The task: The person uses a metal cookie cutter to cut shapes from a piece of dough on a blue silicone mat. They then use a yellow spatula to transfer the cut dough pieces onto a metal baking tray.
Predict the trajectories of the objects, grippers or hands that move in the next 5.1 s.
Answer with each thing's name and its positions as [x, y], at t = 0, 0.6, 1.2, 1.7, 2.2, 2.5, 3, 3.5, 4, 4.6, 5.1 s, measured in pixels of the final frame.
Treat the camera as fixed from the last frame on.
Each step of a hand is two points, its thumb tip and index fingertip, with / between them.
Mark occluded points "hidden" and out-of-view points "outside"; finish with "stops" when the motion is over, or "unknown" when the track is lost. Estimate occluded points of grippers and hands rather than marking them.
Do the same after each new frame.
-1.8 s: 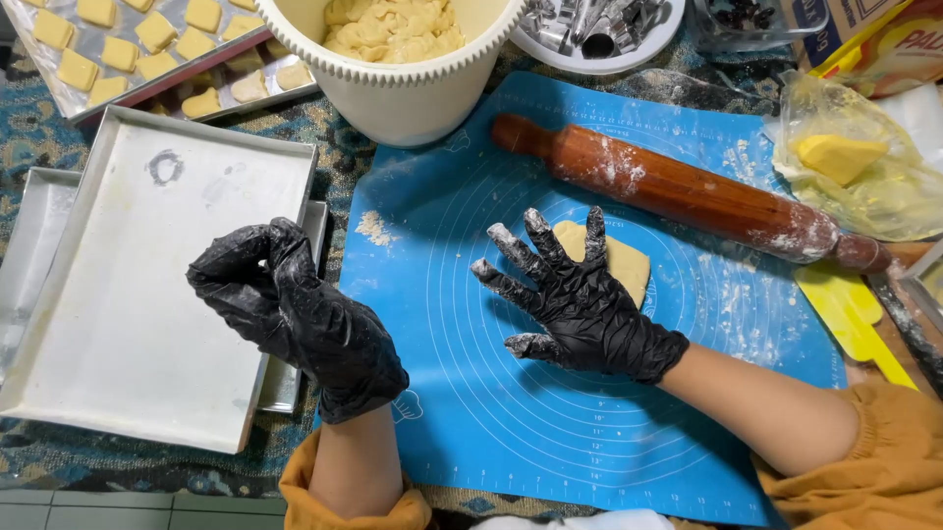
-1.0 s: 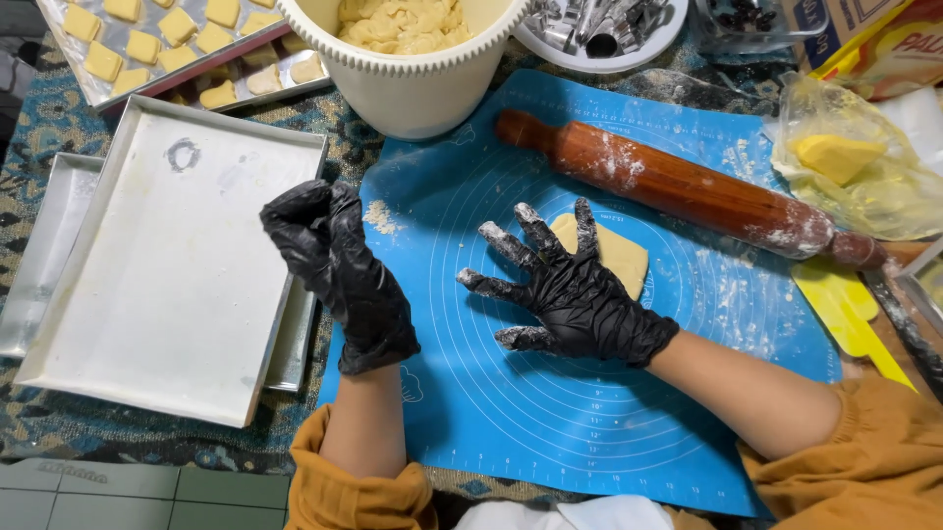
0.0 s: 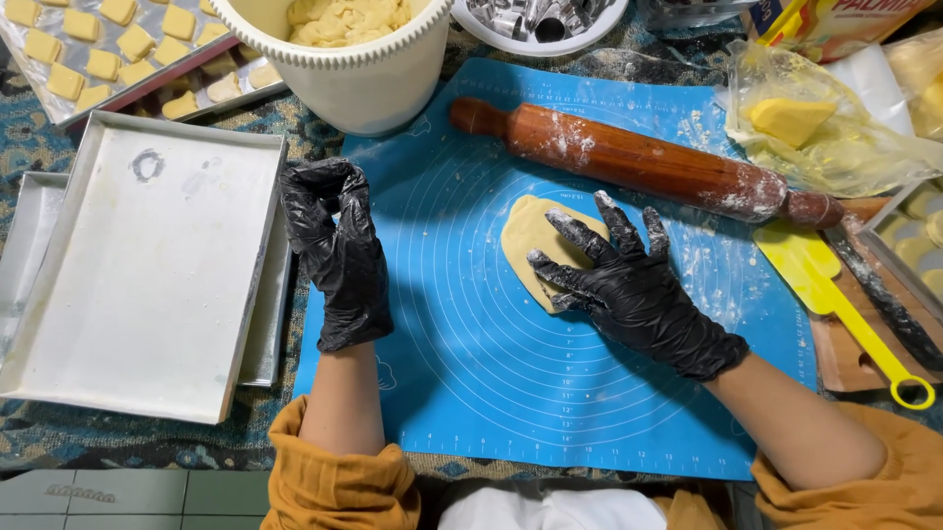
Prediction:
metal cookie cutter: [561, 289] [556, 284] [554, 285] [555, 282] [580, 268] [633, 260] [645, 255] [600, 294] [612, 259] [579, 257] [581, 260]
crescent-shaped dough piece: [555, 283] [555, 283] [555, 283] [555, 283] [583, 263] [599, 311] stops
left hand: [350, 178]/[348, 172] [385, 180]/[339, 155] [357, 179]/[355, 169] [375, 184]/[351, 159] [390, 188]/[366, 157] [375, 184]/[376, 170] [387, 186]/[384, 171] [412, 184]/[376, 158] [409, 186]/[375, 164] [410, 187]/[378, 162] [404, 185]/[362, 158]
right hand: [557, 300]/[538, 257] [580, 268]/[580, 253] [572, 273]/[583, 269] [571, 271]/[583, 269] [600, 249]/[608, 244] [664, 256]/[667, 223] [670, 256]/[676, 224] [623, 324]/[618, 257] [627, 265]/[629, 217] [597, 250]/[598, 204] [562, 225]/[551, 197]

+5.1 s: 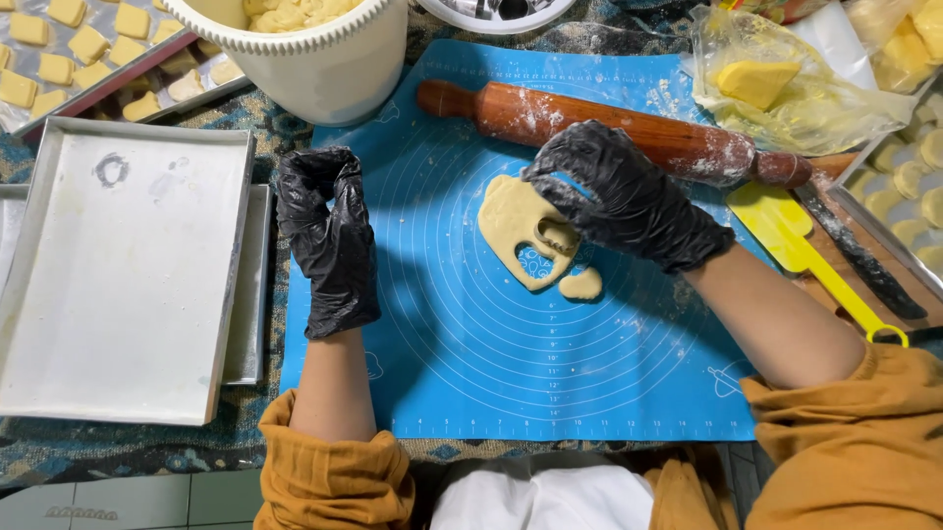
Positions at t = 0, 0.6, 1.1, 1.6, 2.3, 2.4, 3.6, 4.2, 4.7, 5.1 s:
left hand: [378, 173]/[333, 148] [350, 164]/[324, 151] [369, 190]/[349, 165] [364, 186]/[345, 165] [360, 168]/[343, 141] [357, 171]/[342, 144] [343, 168]/[334, 139] [353, 172]/[347, 149] [354, 176]/[349, 155] [350, 168]/[349, 146]
right hand: [535, 201]/[524, 174] [480, 269]/[447, 192] [480, 271]/[438, 225] [483, 285]/[437, 236] [475, 253]/[436, 204] [467, 256]/[429, 213] [568, 252]/[539, 226] [550, 262]/[531, 236] [558, 272]/[536, 244] [567, 237]/[555, 222]

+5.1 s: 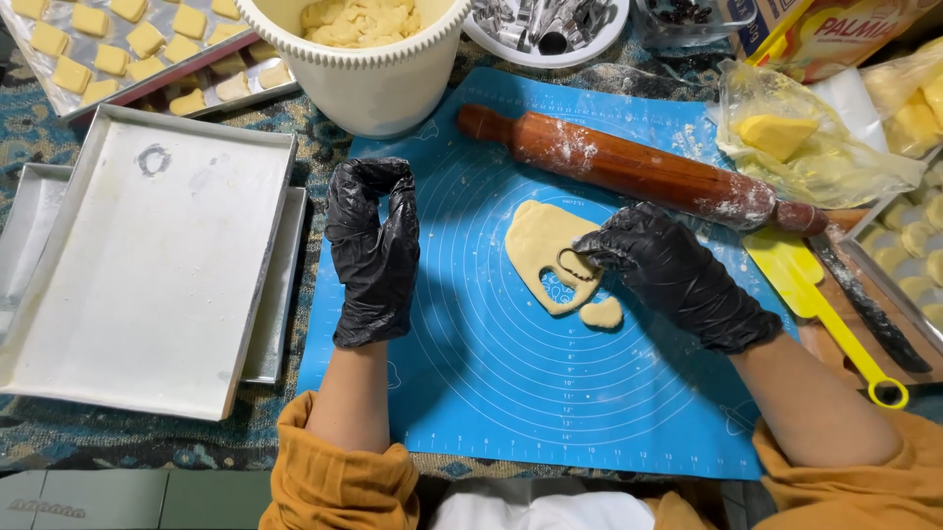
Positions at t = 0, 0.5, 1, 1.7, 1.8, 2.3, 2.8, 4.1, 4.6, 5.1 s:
metal cookie cutter: [578, 265] [578, 264] [607, 252] [673, 284] [642, 298] [674, 287] [663, 291] [641, 284] [635, 242] [584, 232]
crescent-shaped dough piece: [578, 265] [578, 265] [608, 254] [676, 285] [647, 298] [652, 300] [659, 301] [635, 286] [634, 278] [634, 278]
left hand: [399, 181]/[400, 160] [396, 182]/[400, 162] [398, 184]/[404, 167] [419, 190]/[425, 178] [422, 189]/[417, 170] [433, 185]/[416, 159] [410, 228]/[399, 209] [399, 256]/[391, 238] [392, 260]/[386, 244] [372, 249]/[365, 233]
right hand: [589, 263]/[578, 248] [605, 269]/[598, 246] [627, 240]/[626, 214] [701, 297]/[709, 265] [659, 311]/[668, 277] [681, 304]/[715, 263] [672, 302]/[696, 279] [656, 313]/[672, 296] [651, 255]/[660, 233] [596, 210]/[593, 191]

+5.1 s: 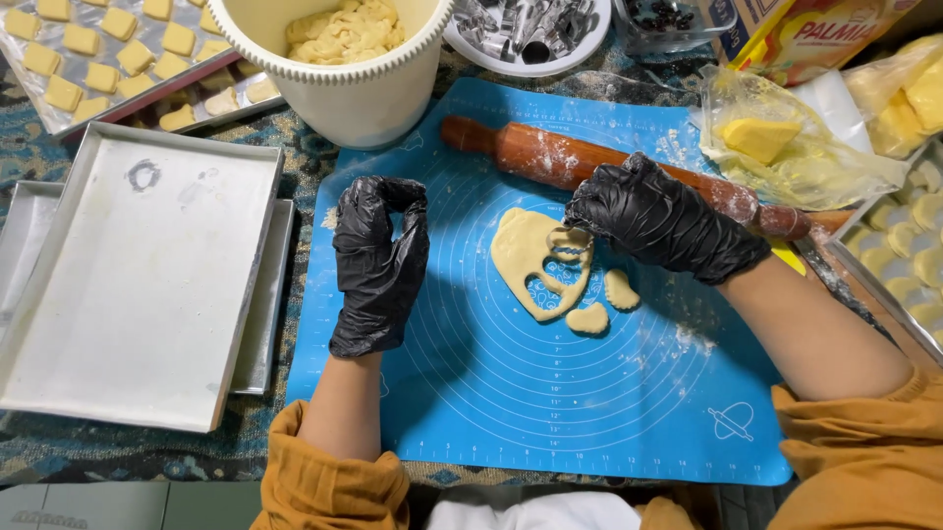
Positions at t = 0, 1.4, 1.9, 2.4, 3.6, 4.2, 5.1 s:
wooden rolling pin: [623, 174] [623, 174] [623, 174] [623, 174] [632, 141] stops
left hand: [360, 262]/[354, 247] [378, 254]/[376, 242] [371, 260]/[371, 248] [400, 198]/[402, 183] [385, 209]/[388, 196] [390, 210]/[394, 195] [406, 210]/[412, 199]
right hand: [581, 222]/[577, 203] [532, 217]/[512, 177] [495, 245]/[469, 192] [493, 252]/[457, 209] [528, 192]/[515, 142] [463, 253]/[440, 195] [527, 216]/[528, 165]

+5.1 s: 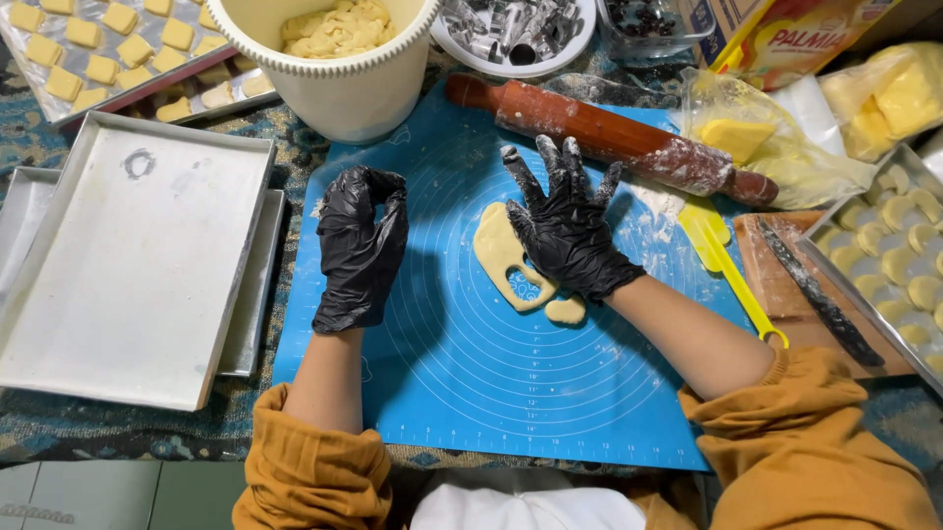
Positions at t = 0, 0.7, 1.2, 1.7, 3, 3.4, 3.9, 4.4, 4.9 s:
metal cookie cutter: hidden [537, 233] [537, 234] [543, 230] [637, 263] [635, 270] [641, 265] [668, 274] [637, 281]
crescent-shaped dough piece: [537, 236] [537, 236] [537, 236] [544, 227] [651, 259] [649, 264] hidden hidden hidden
left hand: [391, 194]/[397, 184] [418, 190]/[387, 166] [425, 187]/[385, 165] [405, 194]/[403, 182] [436, 208]/[414, 191] [456, 223]/[434, 203] [456, 228]/[446, 208] [469, 225]/[448, 210] [454, 241]/[446, 211]
right hand: [509, 205]/[510, 156] [563, 238]/[563, 194] [548, 231]/[539, 192] [566, 221]/[565, 197] [644, 270]/[662, 260] [648, 278]/[655, 262] [654, 277]/[664, 260] [670, 273]/[681, 267] [651, 285]/[665, 269]

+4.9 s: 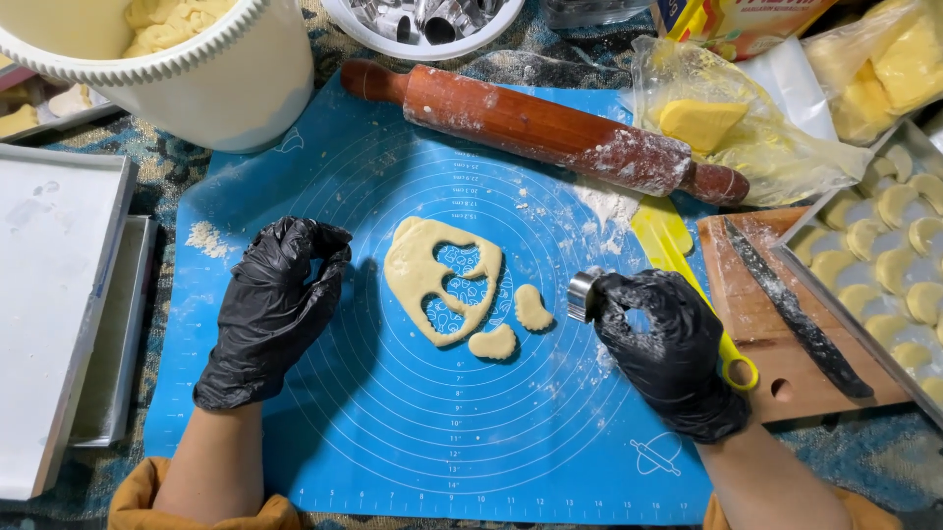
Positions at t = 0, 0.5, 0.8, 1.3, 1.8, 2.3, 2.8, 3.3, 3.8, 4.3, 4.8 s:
metal cookie cutter: [584, 296] [580, 282] [572, 288] [574, 296] [596, 282] [607, 282] [597, 280] [600, 283] [600, 282] [582, 281] [559, 296]
crescent-shaped dough piece: hidden [586, 283] [578, 290] hidden hidden hidden hidden hidden [605, 281] [585, 280] [560, 293]
left hand: [348, 266]/[337, 230] [342, 265]/[339, 237] [343, 264]/[338, 235] [357, 261]/[330, 229] [337, 255]/[345, 236] [349, 265]/[346, 236] [365, 266]/[339, 229] [360, 267]/[342, 239] [364, 268]/[339, 226] [348, 260]/[350, 240] [374, 270]/[349, 237]
right hand: [597, 301]/[613, 284] [608, 277]/[609, 276] [588, 289]/[594, 297] [585, 291]/[590, 294] [613, 285]/[614, 276] [622, 279]/[625, 249] [618, 272]/[623, 258] [611, 288]/[623, 278] [605, 286]/[623, 286] [598, 294]/[595, 289] [562, 313]/[561, 301]

